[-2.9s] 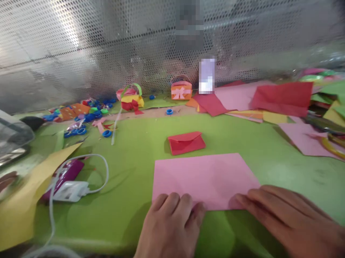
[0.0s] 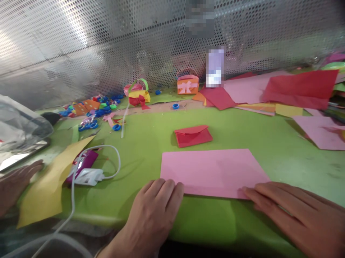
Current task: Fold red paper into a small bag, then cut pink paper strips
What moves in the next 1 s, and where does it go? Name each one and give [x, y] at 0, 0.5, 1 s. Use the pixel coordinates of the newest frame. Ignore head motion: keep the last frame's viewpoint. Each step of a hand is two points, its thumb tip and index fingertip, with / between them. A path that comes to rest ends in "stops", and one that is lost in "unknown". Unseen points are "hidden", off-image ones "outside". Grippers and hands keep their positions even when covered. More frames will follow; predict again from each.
left hand: [175, 193]/[182, 187] [178, 180]/[178, 185] [177, 179]/[177, 185]
right hand: [279, 210]/[243, 195] [259, 184]/[244, 181] [256, 181]/[247, 181]

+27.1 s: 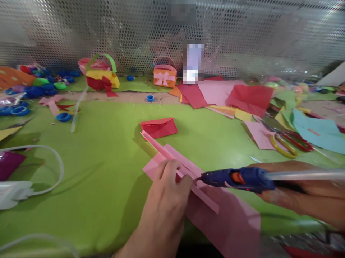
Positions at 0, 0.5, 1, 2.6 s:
pink paper sheet: [209, 210] [209, 209] [203, 204] [201, 205]
blue hot glue gun: [221, 164] [212, 162] [195, 154] hidden
left hand: [176, 185]/[189, 182] [179, 172]/[179, 182] [169, 182]/[184, 179] [169, 182]/[180, 174]

